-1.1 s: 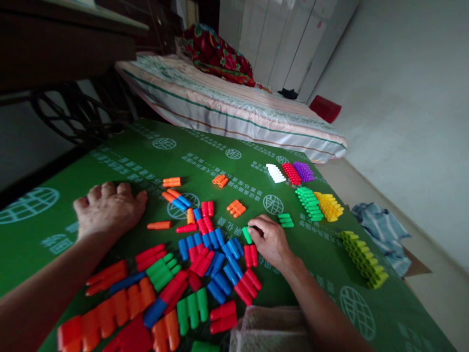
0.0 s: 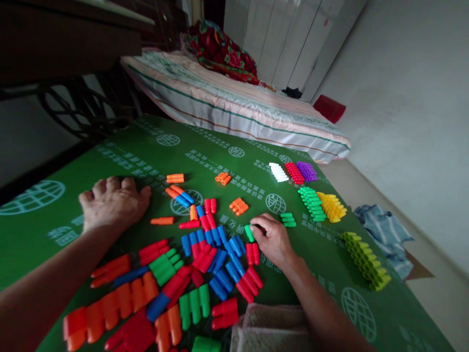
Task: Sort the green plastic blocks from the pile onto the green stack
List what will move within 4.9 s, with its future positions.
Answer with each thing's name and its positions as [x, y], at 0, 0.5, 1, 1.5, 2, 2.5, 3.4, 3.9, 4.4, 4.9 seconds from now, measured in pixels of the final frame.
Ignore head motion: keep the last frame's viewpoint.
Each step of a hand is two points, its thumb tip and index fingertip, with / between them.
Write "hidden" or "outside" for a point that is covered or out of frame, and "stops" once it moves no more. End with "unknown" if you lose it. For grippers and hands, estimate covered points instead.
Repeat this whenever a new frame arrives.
green three-prong plastic block: [288, 220] [288, 220] [288, 220] [287, 218] [297, 213] [321, 208] [320, 208] hidden hidden hidden
right hand: [254, 226]/[248, 227] [254, 227]/[248, 227] [255, 228]/[249, 228] [282, 216]/[282, 213] [297, 218]/[296, 211] [320, 212]/[322, 202] [319, 209]/[323, 201] [325, 206]/[328, 201] [331, 207]/[332, 204] [284, 228]/[280, 224]

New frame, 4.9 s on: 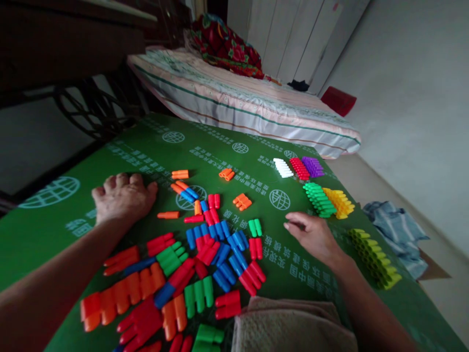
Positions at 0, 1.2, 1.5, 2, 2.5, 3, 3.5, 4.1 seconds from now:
green two-prong plastic block: [255, 228] [258, 228] [262, 231] [264, 235] stops
green multi-prong plastic block: [171, 258] [171, 258] [171, 258] [171, 258] [171, 258] [171, 258] [165, 261] [173, 240]
right hand: [287, 224]/[284, 219] [264, 237]/[255, 231] [269, 242]/[261, 234] [206, 266]/[200, 266] [228, 251]/[223, 248] [201, 270]/[195, 272] [178, 272]/[167, 271] [177, 252]/[177, 250]

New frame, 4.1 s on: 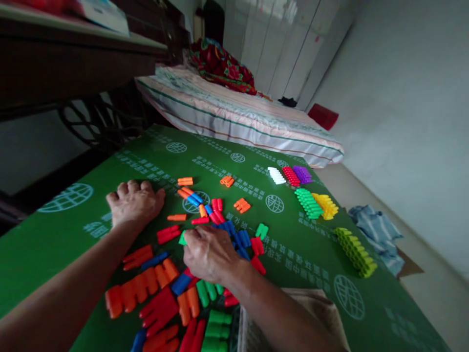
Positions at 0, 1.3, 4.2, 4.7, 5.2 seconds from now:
green multi-prong plastic block: [183, 239] [290, 229] [305, 189] hidden hidden
right hand: [188, 249]/[186, 248] [291, 238]/[289, 232] [304, 192]/[306, 188] unknown

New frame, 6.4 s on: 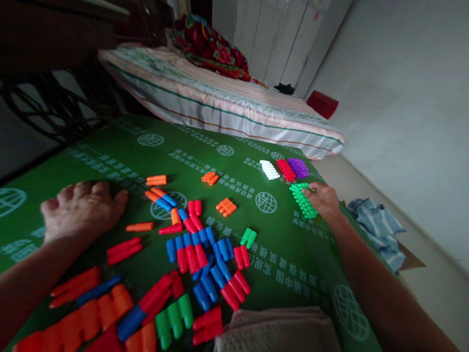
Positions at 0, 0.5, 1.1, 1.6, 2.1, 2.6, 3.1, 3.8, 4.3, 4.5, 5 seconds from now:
right hand: [304, 190]/[307, 189] [303, 189]/[305, 186] [315, 186]/[315, 187] [316, 195]/[317, 192] [301, 191]/[310, 181] [301, 190]/[308, 182] [300, 191]/[307, 182] [275, 211]/[273, 206] [252, 250]/[245, 242] [253, 247]/[246, 240] [259, 245]/[251, 235]

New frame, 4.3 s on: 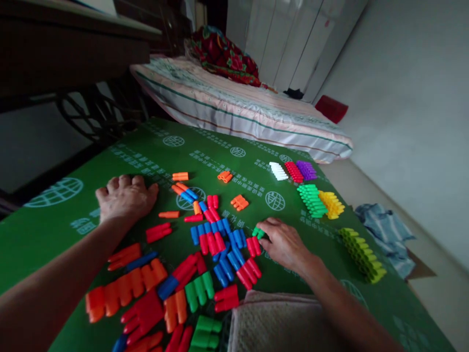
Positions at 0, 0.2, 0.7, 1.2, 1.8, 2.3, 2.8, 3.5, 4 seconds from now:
green two-prong plastic block: [259, 232] [259, 230] [264, 230] [269, 234] [264, 227] [296, 210] [316, 197] [314, 194] hidden
left hand: [156, 184]/[141, 184] [157, 184]/[142, 183] [157, 183]/[141, 183] [159, 187]/[144, 185] [154, 182]/[140, 181] [130, 193]/[118, 192] [131, 194]/[119, 189] [132, 193]/[118, 189] [134, 192]/[119, 192]
right hand: [263, 240]/[256, 233] [263, 238]/[257, 232] [269, 237]/[261, 227] [272, 240]/[264, 229] [269, 236]/[262, 225] [298, 218]/[299, 203] [316, 200]/[321, 188] [313, 198]/[319, 186] [326, 194]/[331, 186]

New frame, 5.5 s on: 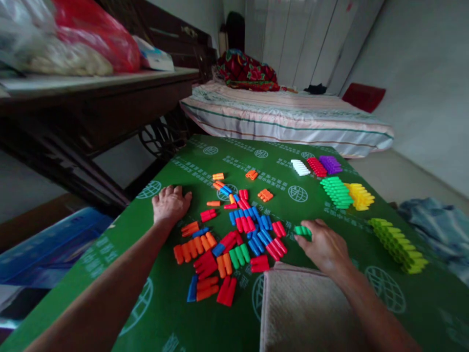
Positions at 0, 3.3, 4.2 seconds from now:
right hand: [298, 238]/[297, 229] [359, 185]/[366, 181] [246, 264]/[239, 261]

